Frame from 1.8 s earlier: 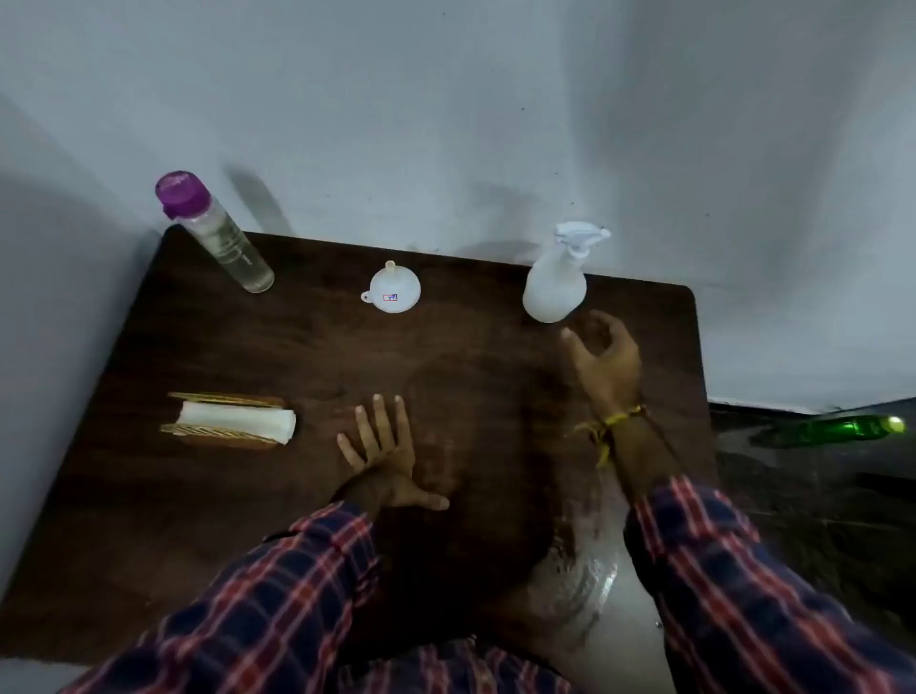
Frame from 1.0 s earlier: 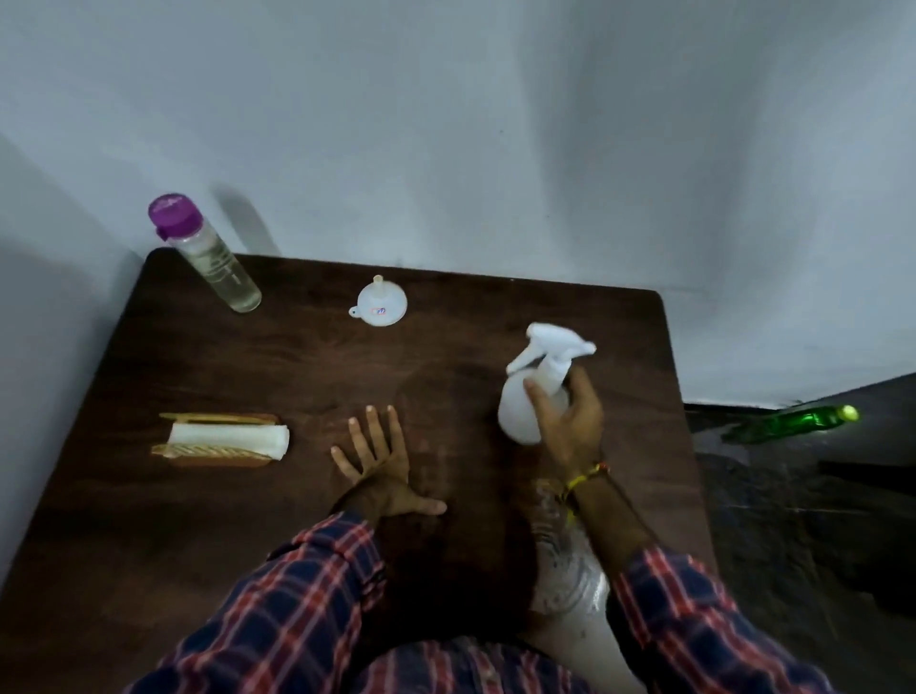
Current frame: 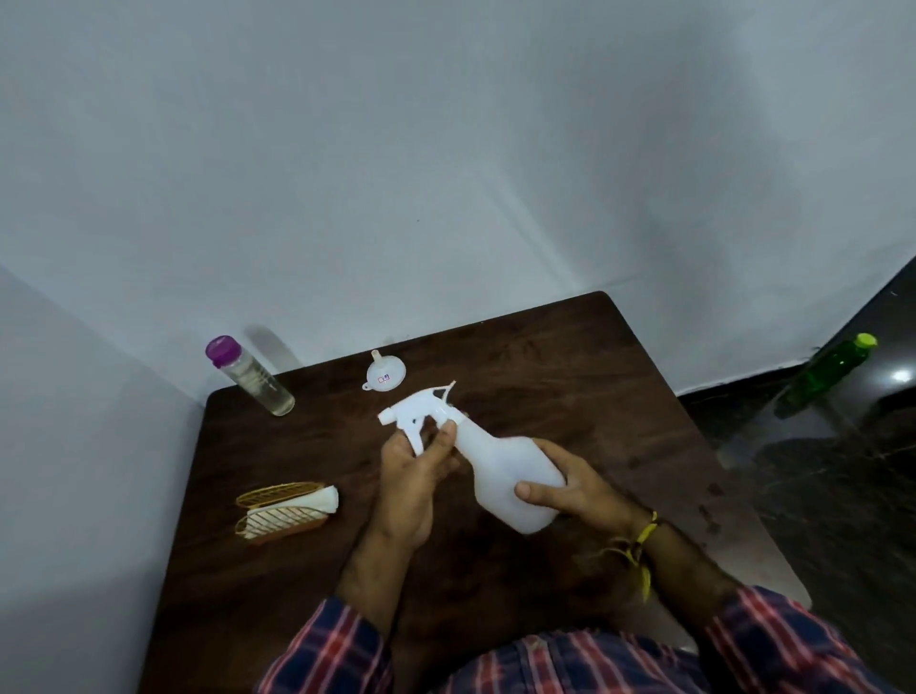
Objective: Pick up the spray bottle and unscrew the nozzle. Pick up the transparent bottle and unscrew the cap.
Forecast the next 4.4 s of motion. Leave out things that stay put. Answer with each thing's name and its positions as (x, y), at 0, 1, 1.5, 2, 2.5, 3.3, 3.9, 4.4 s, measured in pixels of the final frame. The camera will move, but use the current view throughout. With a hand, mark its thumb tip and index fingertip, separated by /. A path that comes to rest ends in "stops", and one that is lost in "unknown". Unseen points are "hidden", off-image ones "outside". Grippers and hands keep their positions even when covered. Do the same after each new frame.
white plastic spray bottle body: (512, 479) (496, 469) (500, 486) (505, 487) (538, 494) (550, 491) (514, 502) (512, 491)
white trigger spray nozzle with tube: (422, 409) (387, 422) (400, 426) (410, 413) (374, 338) (309, 383) (375, 482) (377, 499)
left hand: (454, 428)/(454, 413) (425, 427)/(421, 414) (436, 438)/(426, 419) (450, 421)/(434, 406) (414, 348)/(394, 339) (341, 403)/(315, 377) (387, 507)/(379, 502) (396, 521)/(376, 513)
right hand: (512, 490)/(508, 443) (501, 490)/(514, 442) (498, 502)/(505, 441) (495, 535)/(504, 449) (528, 540)/(536, 453) (539, 540)/(551, 454) (496, 536)/(522, 472) (495, 532)/(521, 466)

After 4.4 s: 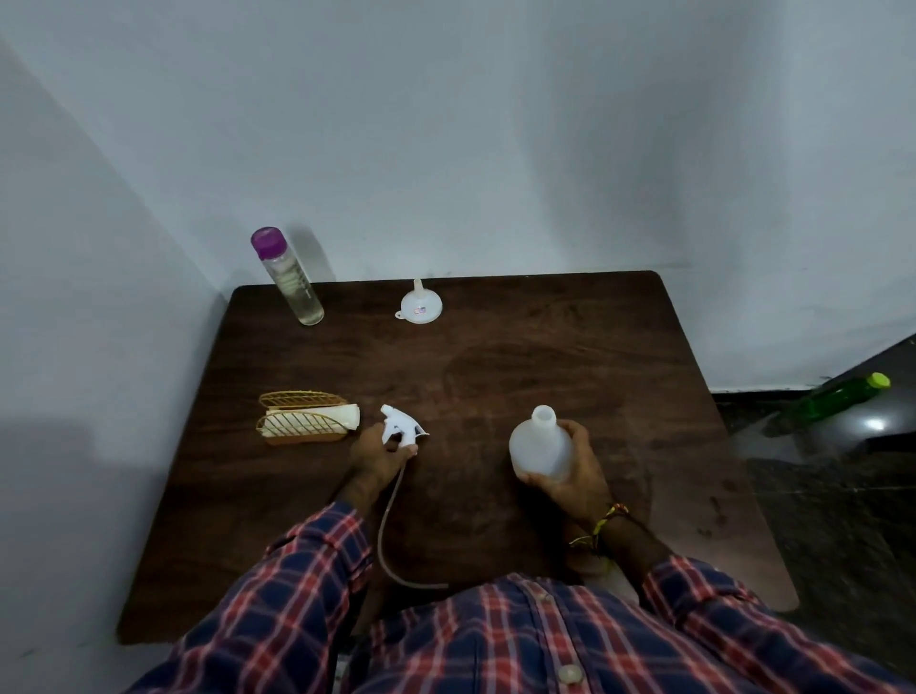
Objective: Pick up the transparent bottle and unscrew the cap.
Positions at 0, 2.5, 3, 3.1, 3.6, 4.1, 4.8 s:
tall transparent bottle: (293, 288) hidden (307, 330) (316, 332) (431, 335) (658, 350) (658, 366)
purple bottle cap: (268, 243) hidden (296, 284) (304, 287) (408, 222) (690, 231) (704, 267)
left hand: (417, 451)/(396, 440) (337, 497)/(240, 479) (334, 497)/(235, 478) (326, 495)/(234, 477) (378, 253)/(376, 208) (682, 255)/(669, 203) (708, 283)/(665, 223)

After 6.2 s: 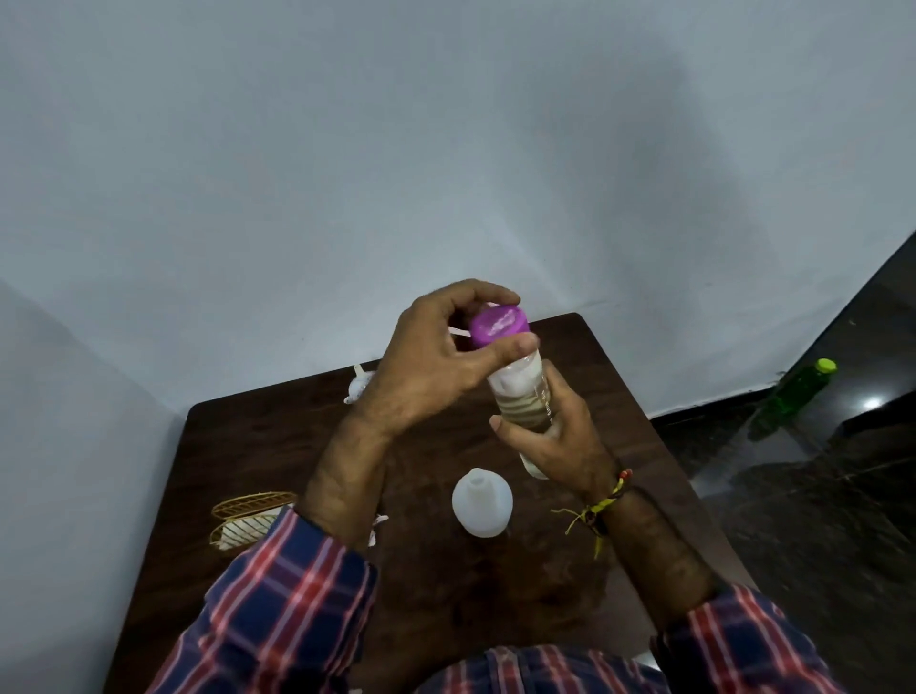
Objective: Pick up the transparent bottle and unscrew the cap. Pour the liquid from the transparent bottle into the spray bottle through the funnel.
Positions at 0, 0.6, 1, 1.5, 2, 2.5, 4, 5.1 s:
tall transparent bottle: (522, 398) (538, 396) (523, 390) (515, 380) (509, 382) (528, 390) (528, 412) (529, 405)
purple bottle cap: (498, 325) (520, 328) (493, 322) (491, 314) (473, 324) (406, 402) (416, 454) (416, 454)
small white funnel: (359, 385) (359, 385) (359, 385) (359, 385) (359, 385) (359, 385) (371, 381) (421, 420)
left hand: (535, 332)/(519, 298) (541, 358)/(547, 302) (541, 310)/(472, 314) (537, 311)/(478, 309) (509, 306)/(486, 292) (418, 399)/(405, 393) (377, 379)/(358, 375) (408, 402)/(419, 408)
right hand: (491, 415)/(508, 381) (505, 411)/(519, 374) (496, 408)/(512, 374) (491, 398)/(507, 365) (488, 403)/(504, 366) (499, 410)/(519, 384) (504, 436)/(510, 422) (503, 427)/(521, 400)

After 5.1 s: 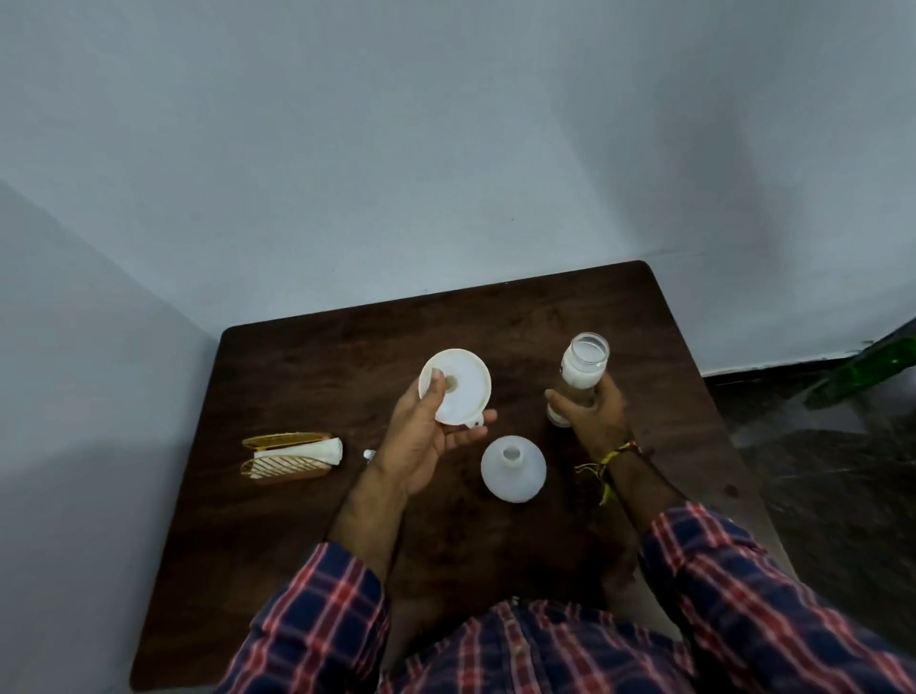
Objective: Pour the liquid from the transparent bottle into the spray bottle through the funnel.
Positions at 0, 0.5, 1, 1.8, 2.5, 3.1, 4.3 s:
tall transparent bottle: (578, 376) (621, 401) (613, 401) (590, 422) (600, 432) stops
small white funnel: (455, 386) (485, 439) (496, 451) (506, 466) (486, 483) (499, 488) (507, 483)
left hand: (442, 370)/(454, 372) (470, 423)/(474, 437) (480, 433)/(482, 445) (542, 475)/(499, 400) (556, 476)/(500, 393) (551, 470)/(507, 400) (551, 475)/(506, 403)
right hand: (546, 398)/(570, 368) (580, 422)/(609, 391) (575, 424)/(600, 393) (580, 453)/(599, 409) (597, 459)/(609, 410) (611, 451)/(609, 404) (612, 440)/(605, 399)

